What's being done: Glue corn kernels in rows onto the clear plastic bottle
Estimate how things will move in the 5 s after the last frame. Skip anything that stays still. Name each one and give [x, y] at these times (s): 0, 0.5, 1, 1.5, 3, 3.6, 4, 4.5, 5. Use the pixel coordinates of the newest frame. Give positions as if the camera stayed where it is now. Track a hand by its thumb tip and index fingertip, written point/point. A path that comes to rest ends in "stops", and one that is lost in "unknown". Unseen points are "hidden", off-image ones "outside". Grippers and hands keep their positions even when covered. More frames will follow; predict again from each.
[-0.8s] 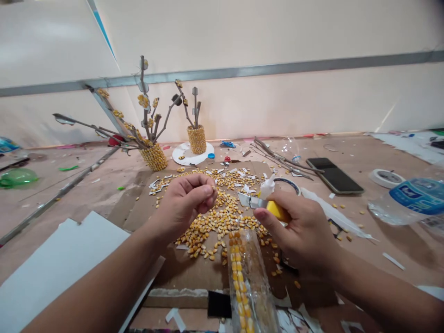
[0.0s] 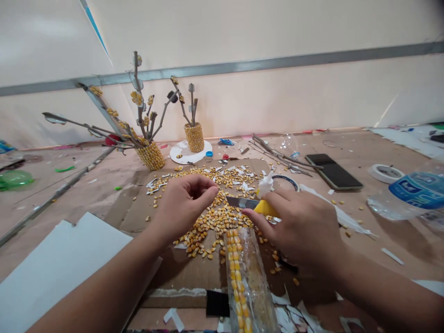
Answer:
yellow and black utility knife: [264, 207] [273, 195] [304, 226] [335, 258] [273, 208] [265, 235] [266, 234] [265, 228] [266, 227]
clear plastic bottle with rows of corn kernels: [247, 280] [247, 280] [247, 280] [247, 280] [247, 280] [250, 289] [254, 289] [258, 289] [258, 289]
yellow corn kernel: hidden hidden hidden hidden [238, 209] [250, 254] [250, 257] [249, 256] hidden
left hand: [218, 188]/[215, 194] [219, 188]/[213, 194] [220, 190]/[210, 199] [218, 189]/[208, 198] [242, 213]/[236, 216] [227, 260]/[242, 236] [232, 261]/[245, 250] [232, 261]/[251, 249] [231, 260]/[249, 247]
right hand: [245, 209]/[270, 213] [269, 193]/[281, 208] unknown

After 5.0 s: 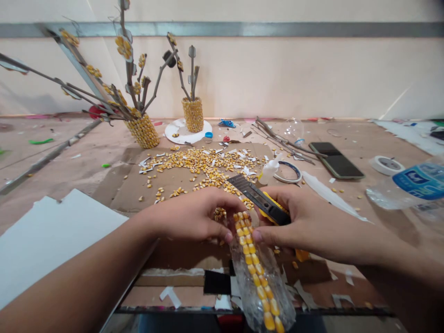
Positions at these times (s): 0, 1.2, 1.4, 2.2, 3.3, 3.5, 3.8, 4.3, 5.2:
yellow and black utility knife: [272, 210] [273, 209] [273, 211] [273, 210] [300, 188] [291, 189] [286, 188] [279, 193] [282, 196]
clear plastic bottle with rows of corn kernels: [259, 271] [259, 273] [258, 274] [256, 274] [250, 264] stops
left hand: [231, 242]/[251, 230] [230, 242]/[250, 227] [231, 242]/[253, 230] [232, 240]/[255, 231] [231, 236]/[242, 218] [224, 232]/[236, 213] [215, 184]/[219, 186] [222, 189]/[222, 195] [227, 186]/[225, 193]
right hand: [254, 242]/[251, 226] [254, 239]/[247, 226] [257, 239]/[246, 225] [257, 237]/[248, 222] [271, 196]/[291, 205] [265, 190]/[278, 201] [263, 189]/[276, 200] [258, 192]/[276, 206] [262, 194]/[276, 208]

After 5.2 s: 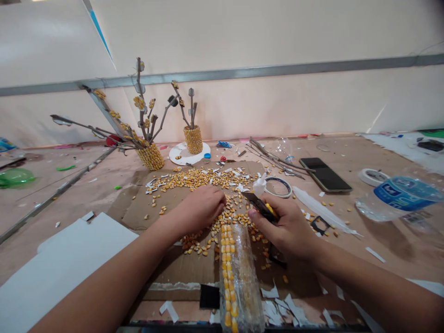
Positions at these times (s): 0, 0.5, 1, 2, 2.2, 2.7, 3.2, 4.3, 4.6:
yellow and black utility knife: [266, 212] [268, 209] [263, 215] [259, 218] [259, 219] [259, 220] [259, 221] [262, 224] [286, 213]
yellow corn kernel: hidden hidden hidden [231, 206] [233, 207] [233, 208] [234, 209] [231, 215] [227, 208]
left hand: [223, 203]/[222, 210] [226, 195]/[226, 196] [227, 201]/[227, 197] [240, 205]/[232, 213] [239, 205]/[234, 213] [241, 206]/[234, 215] [240, 206]/[234, 216] [236, 215]/[230, 226] [231, 210]/[225, 219]
right hand: [249, 210]/[263, 223] [250, 208]/[265, 221] [253, 219]/[251, 219] [246, 223]/[248, 219] [246, 225]/[246, 218] [245, 226]/[245, 219] [245, 226]/[245, 219] [252, 221]/[255, 218] [268, 214]/[271, 209]

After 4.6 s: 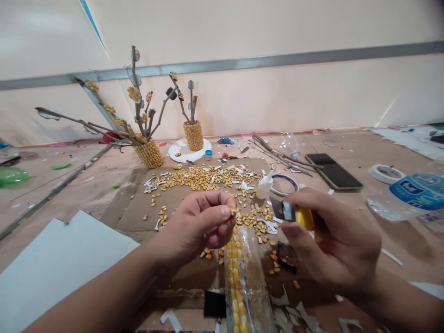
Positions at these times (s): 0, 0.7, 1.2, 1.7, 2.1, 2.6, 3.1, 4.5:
yellow and black utility knife: [300, 216] [294, 221] [289, 230] [278, 229] [278, 248] [279, 240] [279, 233] [276, 227]
yellow corn kernel: [232, 211] [249, 223] [248, 220] [255, 242] [251, 265] [251, 264] [252, 261] hidden
left hand: [238, 213]/[231, 223] [255, 224]/[248, 229] [252, 220]/[249, 226] [217, 250]/[239, 222] [227, 259]/[241, 242] [231, 256]/[251, 240] [230, 254]/[250, 235] [225, 236]/[235, 224]
right hand: [279, 216]/[283, 211] [264, 214]/[270, 226] [250, 227]/[249, 227] [252, 242]/[262, 250] [253, 262]/[256, 272] [252, 270]/[259, 274] [254, 263]/[261, 262] [251, 239]/[251, 217]

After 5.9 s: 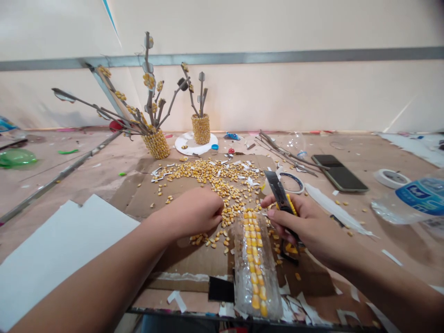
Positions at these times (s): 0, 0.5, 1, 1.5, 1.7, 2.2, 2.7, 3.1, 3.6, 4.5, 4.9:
yellow and black utility knife: [286, 209] [289, 207] [290, 212] [282, 221] [282, 221] [283, 222] [287, 216] [296, 224] [308, 234] [314, 251] [306, 241]
yellow corn kernel: hidden hidden hidden [250, 205] [251, 205] [254, 207] [256, 208] [257, 209] [264, 221] [266, 219] [274, 246]
left hand: [215, 215]/[212, 224] [240, 198]/[237, 198] [247, 192]/[232, 191] [260, 202]/[247, 211] [267, 203]/[250, 212] [273, 203]/[253, 214] [266, 214]/[252, 224] [267, 210]/[251, 215] [266, 222]/[263, 228] [272, 222]/[268, 233] [253, 244]/[249, 205]
right hand: [261, 211]/[263, 207] [263, 208]/[265, 208] [266, 211]/[266, 213] [267, 224]/[265, 223] [268, 224]/[265, 221] [266, 224]/[264, 219] [275, 214]/[275, 213] [270, 222]/[272, 215] [275, 222]/[277, 229] [277, 225]/[267, 229] [276, 241]/[277, 249]

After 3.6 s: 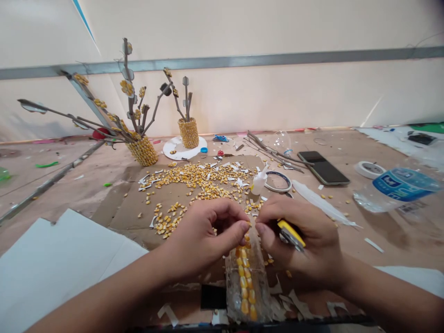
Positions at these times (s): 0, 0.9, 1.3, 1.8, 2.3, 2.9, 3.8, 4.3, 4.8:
yellow and black utility knife: [290, 234] [295, 252] [290, 241] [279, 247] [276, 240] [277, 211] [277, 202] [274, 202] [278, 204]
yellow corn kernel: [250, 224] [251, 222] [261, 249] [255, 256] hidden hidden hidden hidden hidden
yellow corn kernel: hidden hidden hidden hidden hidden hidden hidden [194, 201] [217, 190]
left hand: [251, 226]/[249, 231] [256, 224]/[254, 236] [240, 249]/[237, 209] [231, 272]/[244, 220] [230, 270]/[247, 221] [228, 270]/[245, 216] [185, 201]/[189, 204] [192, 206]/[187, 209] [218, 195]/[211, 204]
right hand: [259, 224]/[261, 231] [261, 228]/[251, 233] [263, 243]/[263, 252] [258, 257]/[261, 265] [259, 252]/[259, 252] [255, 222]/[263, 224] [258, 213]/[267, 216] [255, 209]/[265, 215] [257, 208]/[265, 214]

